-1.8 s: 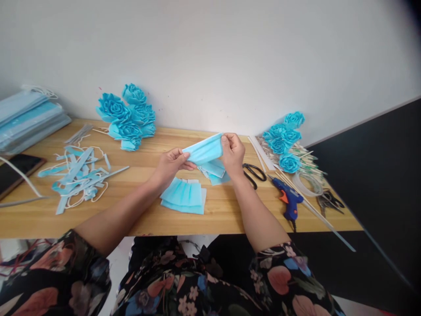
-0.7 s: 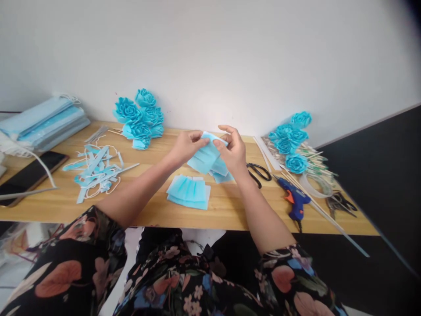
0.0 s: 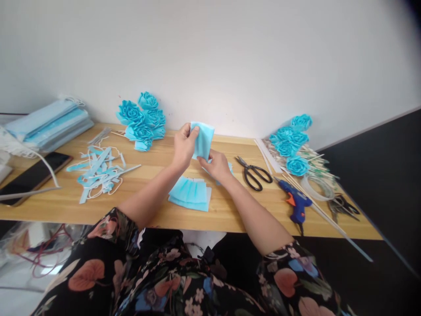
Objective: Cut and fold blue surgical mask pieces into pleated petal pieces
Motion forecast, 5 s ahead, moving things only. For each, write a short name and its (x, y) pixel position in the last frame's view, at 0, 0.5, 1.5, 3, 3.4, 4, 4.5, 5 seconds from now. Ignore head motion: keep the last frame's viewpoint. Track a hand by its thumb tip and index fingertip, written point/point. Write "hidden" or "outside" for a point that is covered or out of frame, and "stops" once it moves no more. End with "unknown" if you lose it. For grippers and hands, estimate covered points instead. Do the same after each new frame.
folded blue mask piece: (203, 140) (199, 147) (208, 154) (197, 144) (202, 145) (194, 143) (186, 138) (186, 131)
large black-handled scissors: (251, 171) (251, 171) (251, 171) (251, 171) (251, 171) (251, 171) (248, 171) (220, 176)
left hand: (200, 126)/(195, 135) (197, 134)/(194, 141) (218, 149)/(212, 150) (198, 134)/(194, 140) (200, 132)/(197, 138) (198, 130)/(195, 134) (183, 126)/(183, 132) (182, 120)/(182, 125)
right hand: (200, 158)/(204, 162) (206, 149)/(203, 157) (220, 139)/(219, 141) (204, 145)/(209, 157) (218, 133)/(216, 149) (259, 159)/(258, 164) (253, 175)/(256, 162) (227, 166)/(209, 162)

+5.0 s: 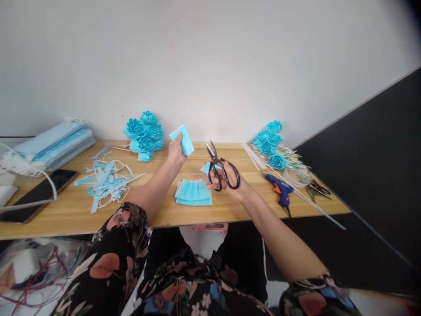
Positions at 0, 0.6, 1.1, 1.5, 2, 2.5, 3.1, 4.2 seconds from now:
large black-handled scissors: (219, 168) (208, 174) (206, 171) (204, 169) (208, 167) (207, 165) (208, 167) (208, 169)
left hand: (180, 132)/(180, 135) (180, 132)/(180, 136) (184, 132)/(183, 138) (179, 129)/(178, 133) (189, 128)/(189, 134) (187, 130)/(186, 135) stops
right hand: (223, 161)/(208, 161) (209, 165)/(196, 169) (205, 163)/(195, 167) (204, 161)/(193, 165) (207, 157)/(198, 161) (206, 156)/(199, 162) (208, 157)/(201, 163) (206, 159)/(198, 168)

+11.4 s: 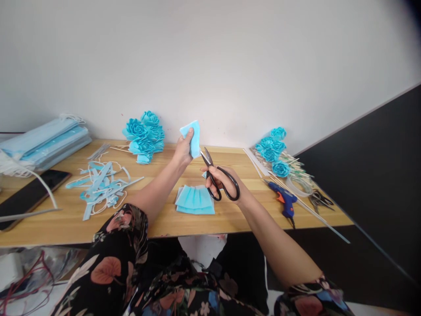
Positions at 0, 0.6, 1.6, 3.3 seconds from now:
large black-handled scissors: (216, 176) (213, 174) (212, 169) (215, 154)
right hand: (209, 167)/(201, 171) (208, 163)/(200, 169) (209, 157)/(199, 162) (204, 155)/(206, 145)

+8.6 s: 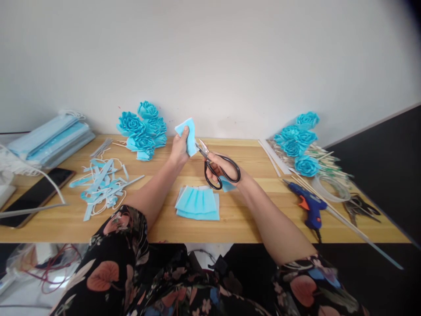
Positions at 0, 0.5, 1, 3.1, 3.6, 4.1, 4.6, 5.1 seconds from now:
folded blue mask piece: (189, 137) (190, 136) (192, 137) (192, 137) (192, 137) (195, 138) stops
right hand: (207, 152)/(204, 162) (208, 151)/(205, 161) (208, 151)/(206, 160) (211, 148)/(204, 158) (211, 147)/(205, 157) (211, 146)/(204, 157) (213, 145)/(204, 156) (215, 147)/(204, 155)

